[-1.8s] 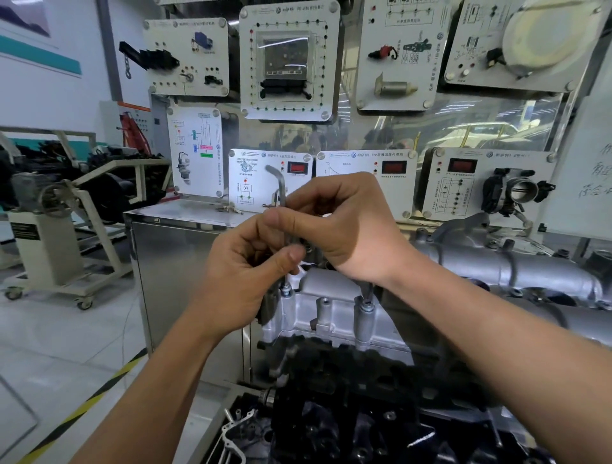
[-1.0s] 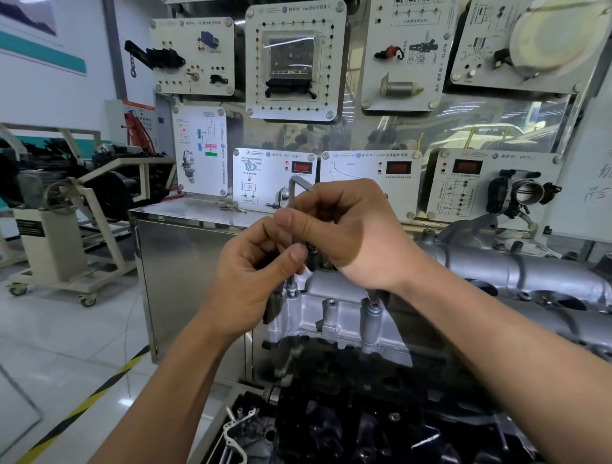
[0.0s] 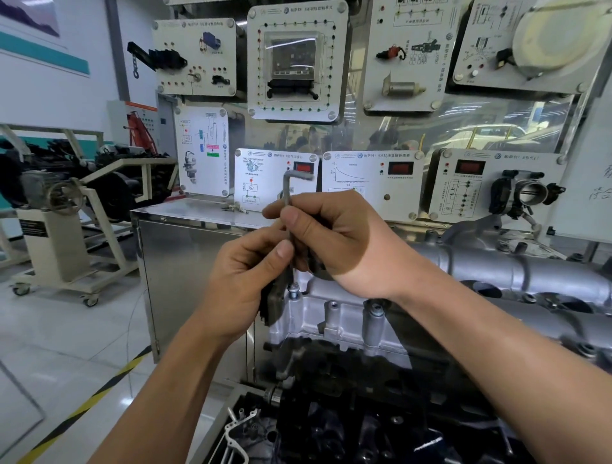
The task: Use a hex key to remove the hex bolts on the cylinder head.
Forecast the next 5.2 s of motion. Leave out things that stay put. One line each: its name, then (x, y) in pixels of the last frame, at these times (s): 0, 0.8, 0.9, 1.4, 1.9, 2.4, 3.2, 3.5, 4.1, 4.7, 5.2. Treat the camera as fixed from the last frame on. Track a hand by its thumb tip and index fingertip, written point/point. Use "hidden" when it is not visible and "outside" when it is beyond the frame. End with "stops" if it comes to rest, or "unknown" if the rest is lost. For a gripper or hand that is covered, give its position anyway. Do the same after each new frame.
L-shaped steel hex key: (289, 226) (294, 224) (296, 223) (290, 223) (293, 223) (291, 219) (292, 217) (289, 215) (287, 212) (302, 205) (385, 208)
left hand: (292, 238)/(304, 245) (296, 239)/(304, 248) (298, 239)/(305, 244) (300, 245)/(310, 237) (308, 240)/(320, 226) (316, 241)/(295, 257) (307, 241)/(305, 238) (310, 247)/(302, 237) (299, 243)/(320, 244) (303, 237)/(309, 251) (380, 242)/(369, 269)
right hand: (283, 210)/(271, 229) (277, 215)/(280, 228) (278, 218)/(289, 228) (287, 200)/(276, 226) (286, 209)/(284, 221) (282, 212)/(287, 213) (289, 205)/(285, 210) (282, 209)/(279, 222) (285, 194)/(275, 217) (307, 190)/(294, 209) (388, 188)/(375, 215)

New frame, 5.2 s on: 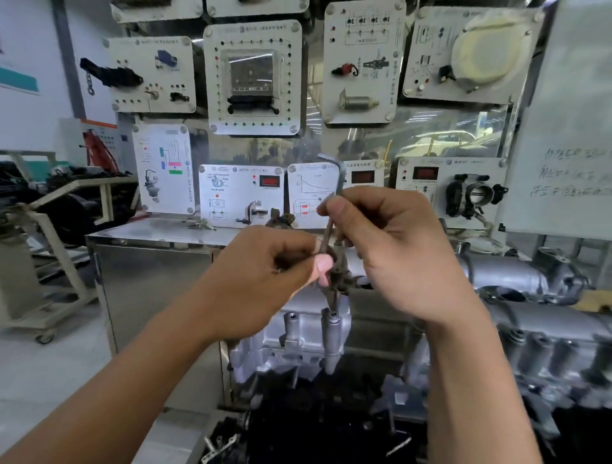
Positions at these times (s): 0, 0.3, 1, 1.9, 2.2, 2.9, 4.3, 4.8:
L-shaped steel hex key: (330, 222) (332, 245) (340, 249) (336, 254) stops
left hand: (329, 255)/(321, 282) (340, 281)/(331, 297) (348, 271)/(349, 270) (351, 275)/(343, 270) (353, 269)/(345, 272) (354, 277)/(359, 265) (357, 282)/(368, 263) (352, 286)/(371, 269)
right hand: (330, 203)/(321, 229) (330, 225)/(326, 254) (340, 233)/(322, 237) (320, 239)/(327, 241) (326, 233)/(326, 240) (323, 240)/(328, 248) (330, 236)/(335, 258) (327, 241)/(329, 243)

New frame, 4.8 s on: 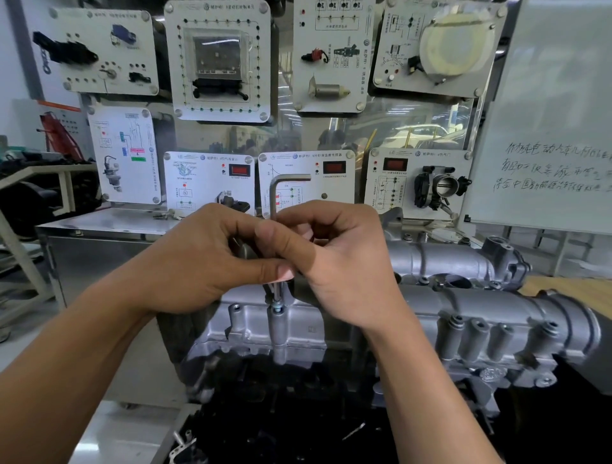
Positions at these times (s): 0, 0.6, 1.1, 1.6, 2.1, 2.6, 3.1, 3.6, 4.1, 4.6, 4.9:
L-shaped steel hex key: (274, 237) (276, 236) (280, 236) (275, 235) (278, 228) (273, 231) (270, 234) (279, 225) stops
left hand: (291, 274)/(312, 256) (291, 269)/(312, 252) (288, 269)/(305, 263) (287, 266)/(298, 263) (292, 266)/(300, 263) (296, 267)/(306, 262) (305, 269)/(308, 264) (289, 265)/(302, 258) (289, 270)/(300, 262) (292, 265)/(300, 260) (301, 270)/(307, 258)
right hand: (266, 228)/(269, 230) (260, 229)/(262, 226) (272, 220)/(268, 238) (279, 220)/(264, 229) (278, 215)/(267, 233) (266, 218)/(260, 228) (262, 223)/(272, 239) (267, 223)/(271, 228) (278, 218)/(257, 227) (274, 215)/(254, 221) (263, 221)/(264, 228)

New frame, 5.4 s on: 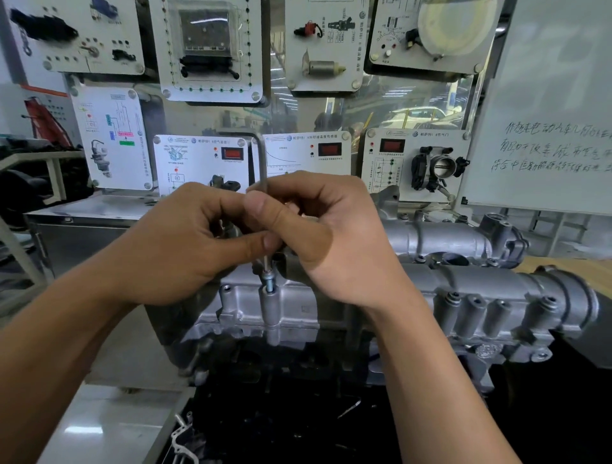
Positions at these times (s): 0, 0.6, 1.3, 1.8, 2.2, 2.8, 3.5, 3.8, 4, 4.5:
L-shaped steel hex key: (265, 199) (269, 201) (395, 165) (377, 218) (373, 220) (364, 219) (370, 218) (365, 212) (373, 214) (368, 215)
silver hex socket bolt: (270, 282) (268, 283) (283, 263) hidden hidden hidden hidden hidden hidden hidden
left hand: (287, 246)/(298, 241) (295, 244)/(293, 234) (289, 290)/(284, 254) (366, 257)/(373, 237) (369, 257)/(369, 256) (382, 266)/(352, 267) (394, 253)/(363, 252) (374, 246)/(356, 264) (385, 253)/(368, 247) (376, 251)/(365, 265)
right hand: (255, 197)/(249, 200) (257, 199)/(253, 208) (390, 155)/(375, 178) (369, 208)/(367, 238) (370, 218)/(351, 221) (351, 207)/(364, 211) (359, 192)/(351, 216) (365, 193)/(341, 200) (357, 194)/(360, 214) (368, 185)/(357, 215)

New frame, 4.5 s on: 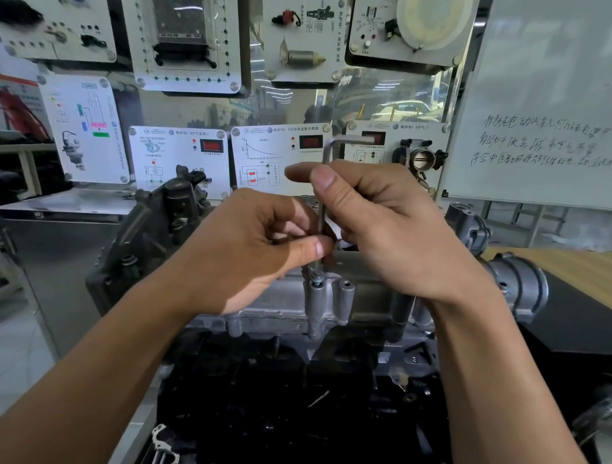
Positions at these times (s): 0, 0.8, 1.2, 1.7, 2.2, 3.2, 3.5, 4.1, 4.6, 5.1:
L-shaped steel hex key: (321, 203) (323, 205) (317, 204) (321, 200) (319, 196) (324, 195) (320, 192) (324, 188) (326, 191) (372, 145)
silver hex socket bolt: (318, 282) (317, 281) (318, 282) (319, 280) (318, 279) (318, 278) (319, 279) (317, 277) (320, 273) (319, 270)
left hand: (329, 240)/(319, 254) (337, 237)/(328, 241) (321, 236)/(313, 258) (330, 236)/(328, 243) (330, 236)/(328, 243) (341, 246)/(341, 227) (327, 238)/(306, 260) (332, 243)/(329, 234) (342, 281)/(330, 277) (343, 285)/(341, 272)
right hand: (318, 172)/(313, 204) (305, 187)/(312, 205) (317, 178)/(301, 202) (307, 173)/(314, 212) (309, 181)/(312, 208) (303, 184)/(328, 226) (317, 178)/(317, 212) (307, 185)/(319, 222) (328, 172)/(313, 205) (380, 121)/(357, 155)

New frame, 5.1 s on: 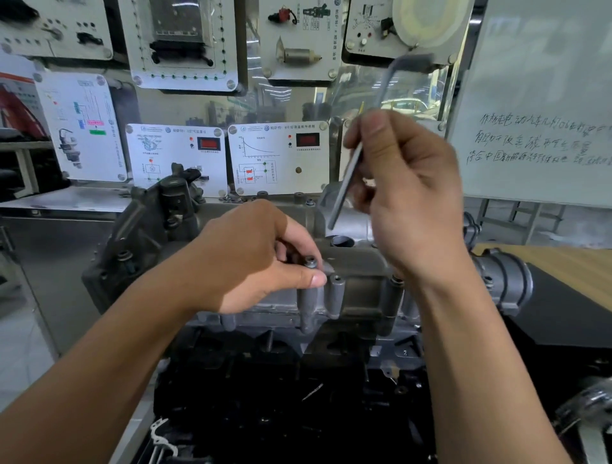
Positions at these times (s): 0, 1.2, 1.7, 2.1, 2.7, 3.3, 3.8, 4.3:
L-shaped steel hex key: (360, 144) (414, 208) (407, 205) (405, 205) (414, 207) (417, 205) (414, 204) (410, 205)
left hand: (333, 279)/(332, 266) (410, 248)/(413, 254) (420, 249)/(403, 241) (424, 256)/(443, 226) (425, 256)/(411, 247) (417, 250)/(424, 248) (424, 237)/(427, 254) (416, 241)/(427, 251)
right hand: (367, 120)/(344, 153) (414, 194)/(400, 219) (399, 196)/(417, 203) (394, 201)/(406, 213) (406, 199)/(414, 215) (408, 194)/(405, 214) (410, 187)/(389, 204) (406, 190)/(382, 203)

